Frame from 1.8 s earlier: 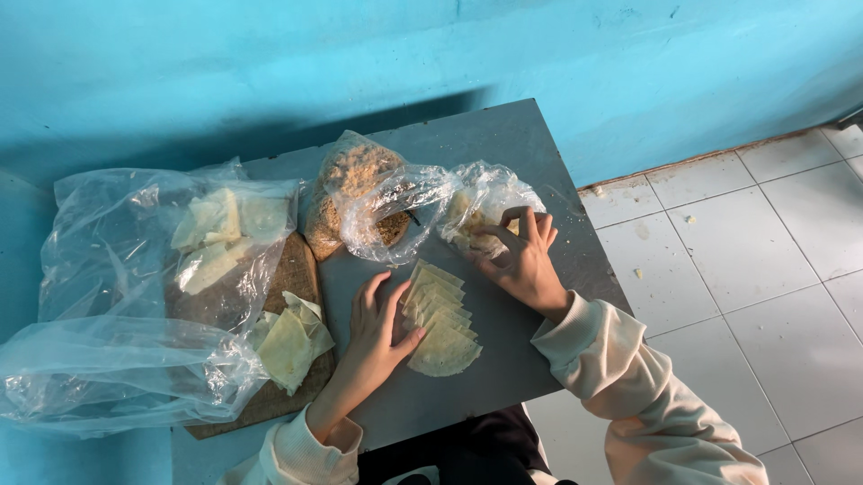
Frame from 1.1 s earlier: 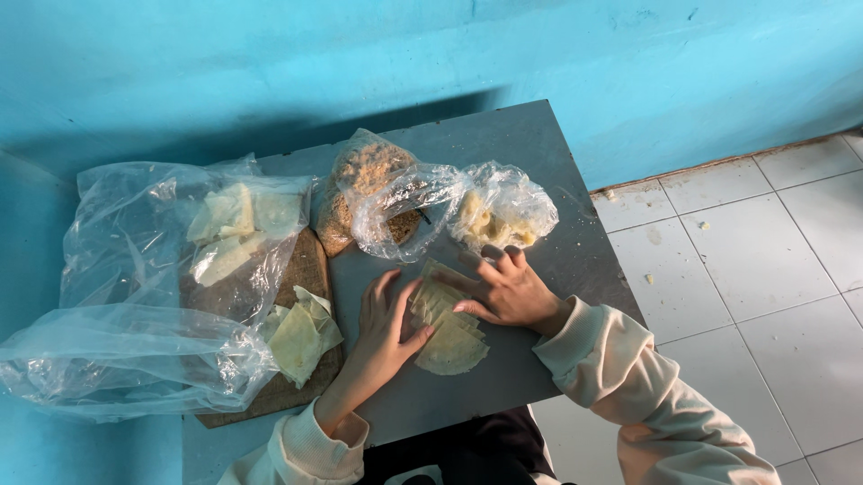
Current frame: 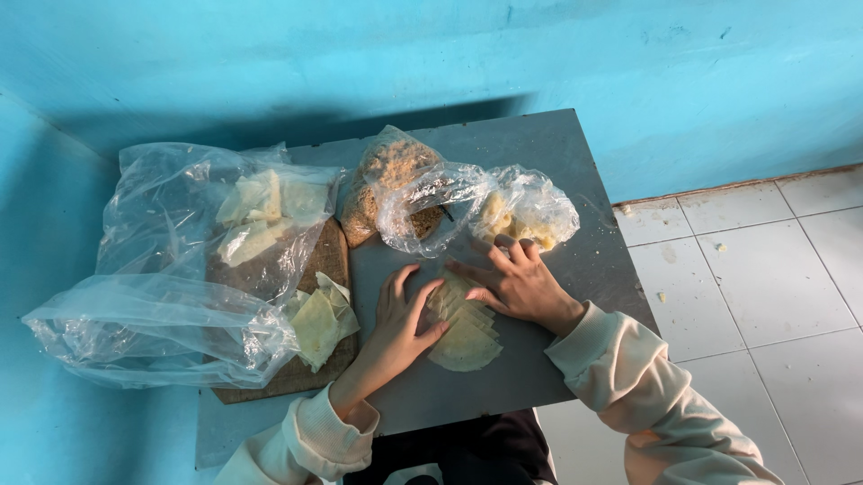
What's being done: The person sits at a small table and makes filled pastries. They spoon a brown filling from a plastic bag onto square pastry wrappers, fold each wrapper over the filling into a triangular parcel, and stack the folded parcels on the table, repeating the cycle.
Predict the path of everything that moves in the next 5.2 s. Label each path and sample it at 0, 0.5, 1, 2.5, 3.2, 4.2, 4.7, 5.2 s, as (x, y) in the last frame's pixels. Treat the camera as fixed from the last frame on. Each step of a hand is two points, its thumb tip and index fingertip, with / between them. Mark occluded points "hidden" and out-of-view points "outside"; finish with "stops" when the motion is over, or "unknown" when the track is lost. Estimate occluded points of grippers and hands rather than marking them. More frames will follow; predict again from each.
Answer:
right hand: (466, 297)/(448, 263) (461, 285)/(446, 245) (462, 295)/(445, 258) (473, 279)/(466, 246) (474, 315)/(453, 285) (486, 327)/(465, 301) (485, 348)/(464, 326) (510, 271)/(503, 247)

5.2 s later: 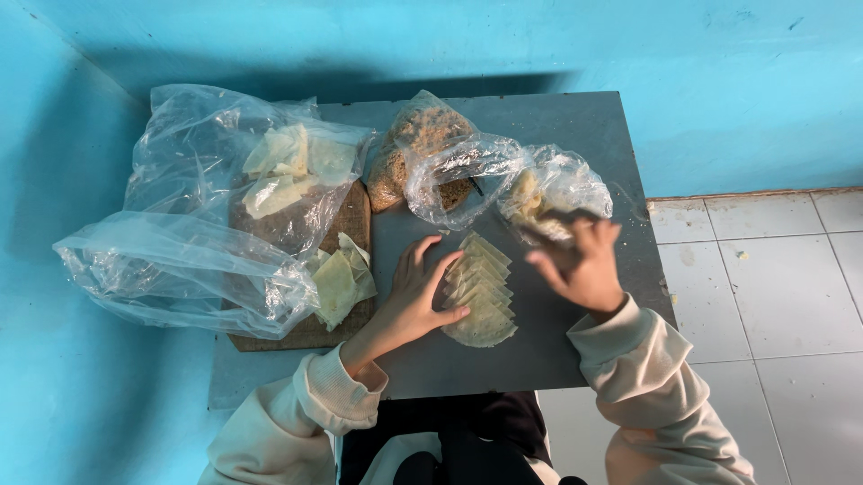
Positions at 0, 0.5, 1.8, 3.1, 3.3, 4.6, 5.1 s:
small black spoon: (476, 185) (476, 185) (476, 185) (461, 184) (462, 183) (487, 193) (515, 309)
left hand: (468, 312)/(460, 252) (468, 297)/(462, 253) (467, 297)/(462, 255) (446, 260)/(444, 275) (447, 261)/(445, 276) (456, 280)/(453, 282) (454, 332)/(439, 323)
right hand: (529, 254)/(526, 229) (585, 206)/(583, 188) (579, 168)/(587, 143) (466, 198)/(467, 185) (470, 195)/(470, 181) (515, 200)/(507, 192) (559, 301)/(541, 304)

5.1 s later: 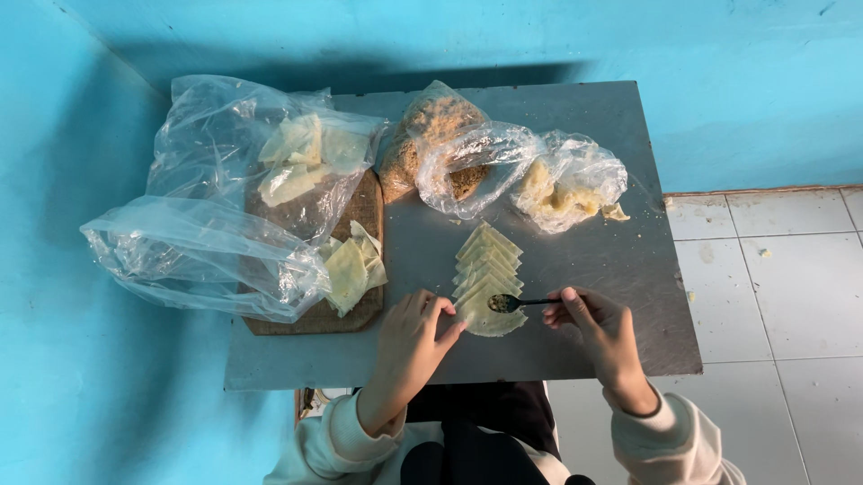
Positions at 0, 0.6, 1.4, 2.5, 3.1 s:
small black spoon: (526, 302) (515, 307) (509, 317) stops
right hand: (570, 294)/(552, 297) (553, 311)/(541, 306) (540, 337)/(536, 326) (547, 337)/(548, 339) (529, 347)/(530, 338)

